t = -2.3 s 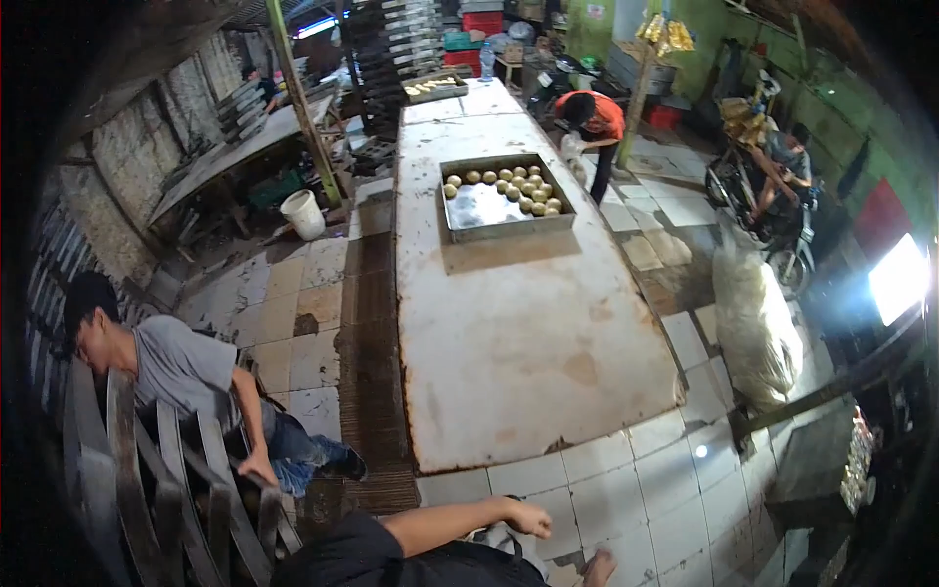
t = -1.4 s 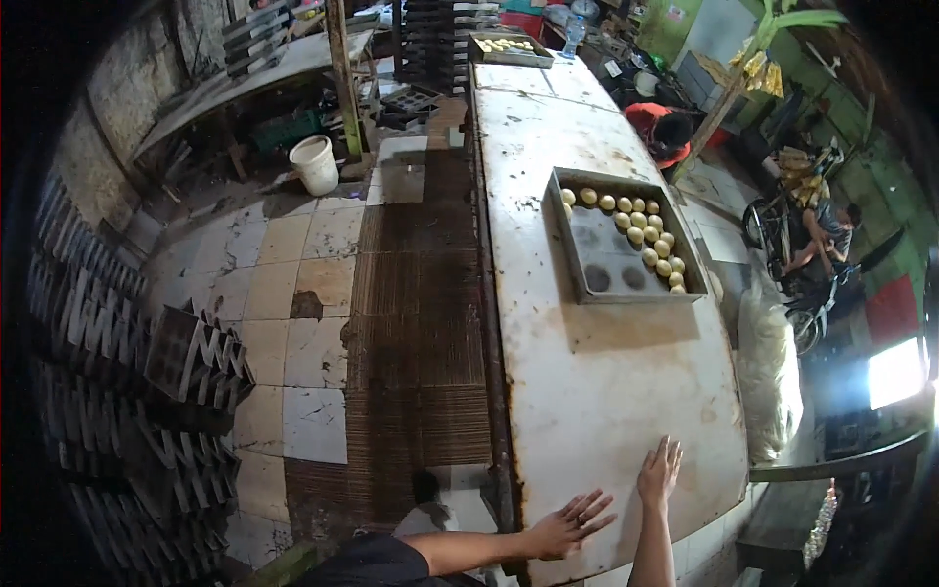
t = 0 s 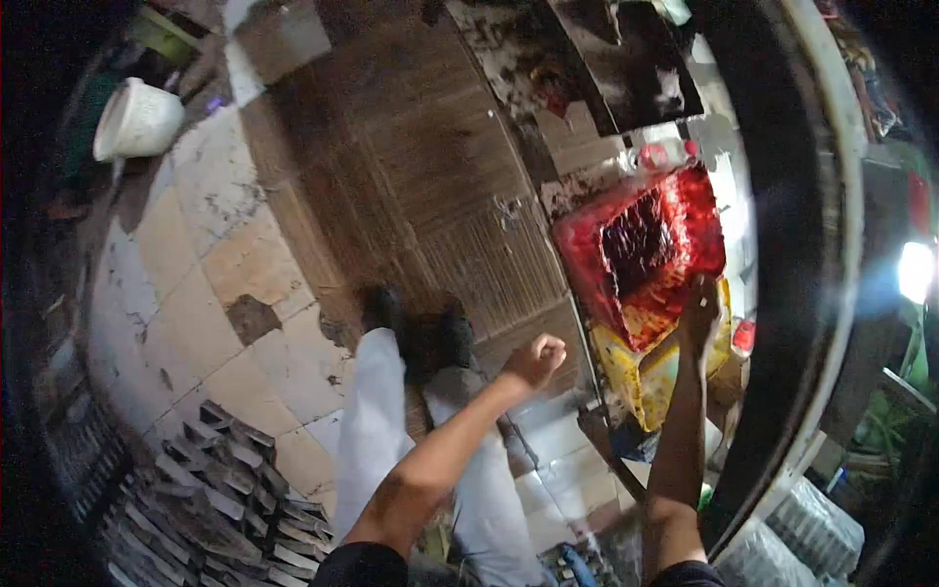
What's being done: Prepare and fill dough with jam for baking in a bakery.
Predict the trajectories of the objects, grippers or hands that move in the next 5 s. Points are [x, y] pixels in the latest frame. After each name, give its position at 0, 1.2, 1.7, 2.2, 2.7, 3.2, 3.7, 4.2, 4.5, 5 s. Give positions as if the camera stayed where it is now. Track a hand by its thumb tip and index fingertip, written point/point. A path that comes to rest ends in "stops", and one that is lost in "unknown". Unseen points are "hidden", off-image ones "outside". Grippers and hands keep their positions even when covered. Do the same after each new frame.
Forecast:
red plastic tub of jam: [641, 252] [613, 277] [115, 387] hidden hidden hidden hidden hidden hidden hidden
left hand: [586, 352]/[582, 346] [550, 333]/[518, 305] unknown
right hand: [718, 287]/[719, 284] [714, 253]/[695, 262] [493, 307]/[439, 360] unknown

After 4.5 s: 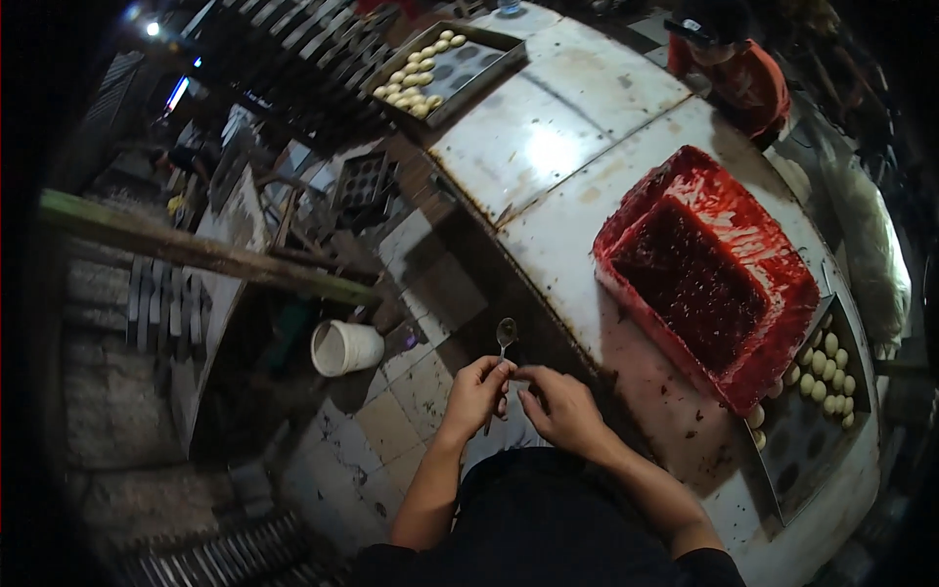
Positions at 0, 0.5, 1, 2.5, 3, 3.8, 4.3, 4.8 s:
metal spoon: [503, 352] [481, 424] [483, 506] [512, 545] outside outside outside outside
left hand: [507, 365]/[517, 371] [476, 455]/[483, 464] [464, 532]/[476, 535] [512, 574]/[520, 569] outside outside outside outside
right hand: [523, 396]/[520, 375] [502, 475]/[473, 442] [498, 534]/[464, 517] [543, 562]/[501, 562] outside outside outside outside

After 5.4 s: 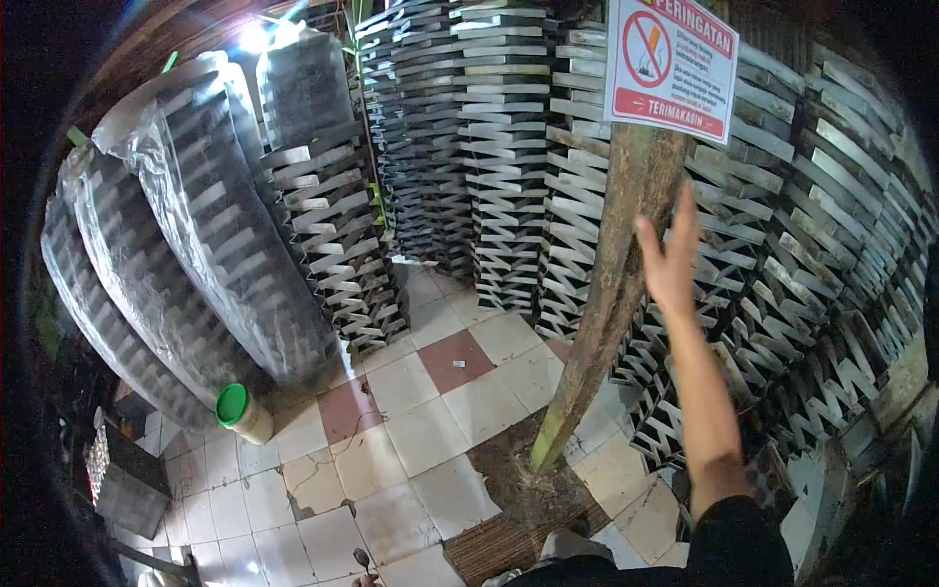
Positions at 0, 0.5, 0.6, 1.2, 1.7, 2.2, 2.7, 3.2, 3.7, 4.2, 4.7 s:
metal spoon: [364, 566] [480, 453] [503, 439] [579, 319] [643, 194] [646, 142] [537, 531] outside outside hidden hidden
left hand: [368, 571]/[378, 572] [477, 465]/[484, 472] [503, 447]/[509, 457] [605, 354]/[603, 340] [578, 392]/[571, 382] [547, 455]/[548, 448] [527, 563]/[505, 551] outside outside unknown
right hand: [633, 227]/[678, 191] [605, 258]/[651, 229] [597, 279]/[633, 244] [650, 313]/[633, 306] [666, 234]/[665, 197] [670, 199]/[669, 156] [548, 530]/[539, 529] outside outside unknown

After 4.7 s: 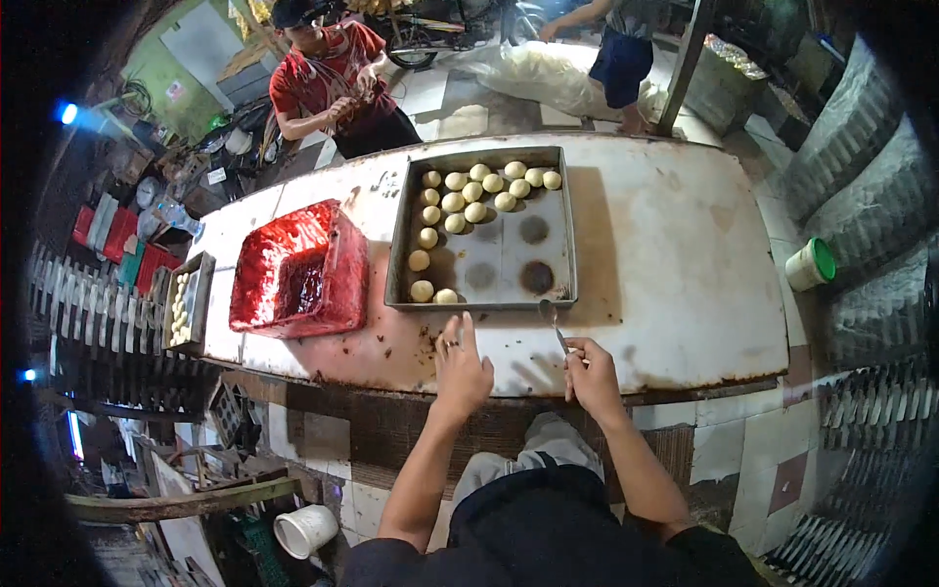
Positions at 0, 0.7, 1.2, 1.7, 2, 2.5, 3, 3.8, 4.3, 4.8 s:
metal spoon: [559, 335] [508, 337] [460, 347] [421, 358] [431, 387] [400, 351] [407, 332] [446, 336] [459, 365] [422, 348]
pale dough ball: [446, 298] [446, 298] [446, 298] [446, 298] [451, 295] [406, 324] [409, 317] [445, 334] [472, 367] [470, 357]
left hand: [484, 359]/[465, 317] [481, 350]/[487, 346] [457, 356]/[467, 369] [421, 368]/[435, 374] [435, 397]/[448, 398] [402, 363]/[416, 365] [404, 340]/[411, 349] [441, 353]/[451, 362] [459, 381]/[473, 390] [422, 361]/[434, 370]
right hand: [570, 355]/[565, 347] [518, 360]/[517, 343] [477, 387]/[483, 383] [449, 354]/[449, 350] [452, 292]/[455, 283] [407, 323]/[412, 308] [409, 326]/[409, 306] [455, 339]/[446, 321] [480, 374]/[466, 361] [479, 348]/[468, 342]

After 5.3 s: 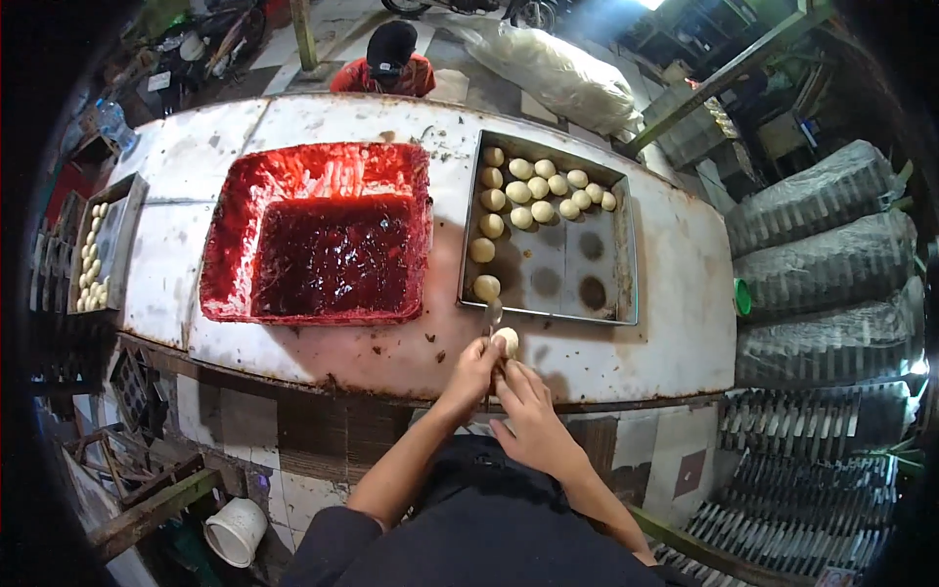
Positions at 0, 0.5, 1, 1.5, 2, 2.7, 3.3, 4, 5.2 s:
metal spoon: [491, 326] [533, 331] [575, 335] [618, 340] [576, 310] [289, 261] [295, 294] [213, 427] [414, 440]
pale dough ball: [505, 342] [549, 334] [544, 356] [546, 358] [507, 354] [256, 373] [262, 404] [173, 468] [271, 566]
left hand: [502, 339]/[507, 353] [552, 348]/[544, 319] [548, 364]/[537, 341] [547, 355]/[547, 345] [510, 350]/[515, 340] [248, 370]/[269, 364] [255, 401]/[272, 398] [163, 483]/[165, 464] [264, 584]/[254, 566]
right hand: [501, 414]/[501, 373] [534, 358]/[550, 349] [537, 381]/[542, 364] [615, 349]/[614, 330] [565, 363]/[564, 302] [302, 264]/[299, 254] [305, 281]/[310, 271] [227, 430]/[214, 406] [436, 443]/[414, 431]

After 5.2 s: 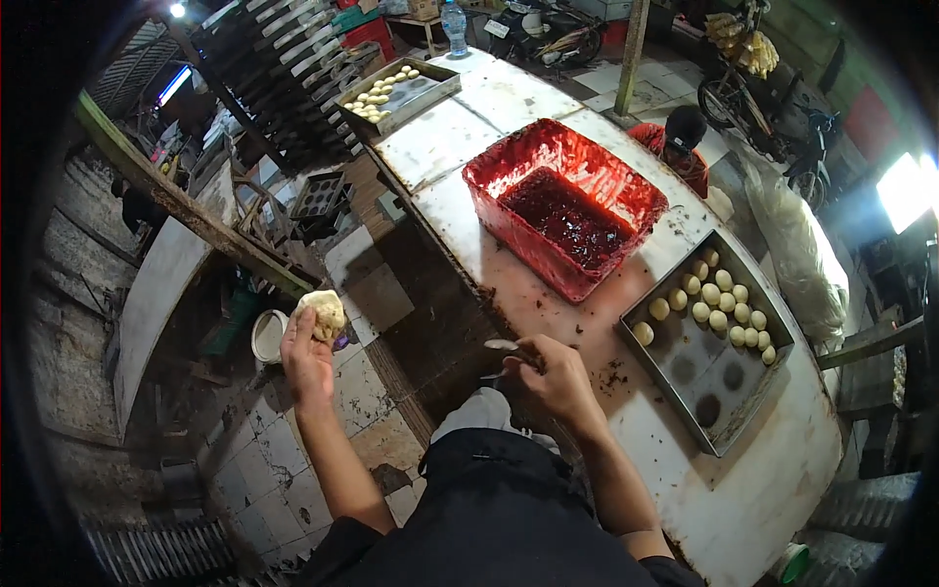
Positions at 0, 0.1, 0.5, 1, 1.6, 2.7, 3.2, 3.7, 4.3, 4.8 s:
metal spoon: [514, 348] [520, 337] [534, 263] [574, 236] [546, 242] [626, 381] [638, 402] stops
pale dough ball: [321, 314] [310, 323] [328, 266] [425, 232] [454, 244] [563, 335] [443, 417] [339, 466] [527, 569] [566, 562]
left hand: [303, 312]/[312, 301] [294, 318]/[303, 307] [315, 261]/[324, 253] [426, 228]/[431, 239] [457, 242]/[464, 248] [544, 315]/[565, 322] [433, 427]/[453, 378] [330, 472]/[339, 445] [525, 575]/[551, 557] [586, 546]/[579, 557]
right hand: [523, 366]/[519, 346] [525, 358]/[524, 338] [539, 291]/[548, 260] [591, 242]/[592, 239] [557, 243]/[557, 243] [626, 393]/[631, 389] [447, 441]/[458, 399] [347, 476]/[362, 448] [530, 569]/[538, 563] [584, 559]/[584, 551]

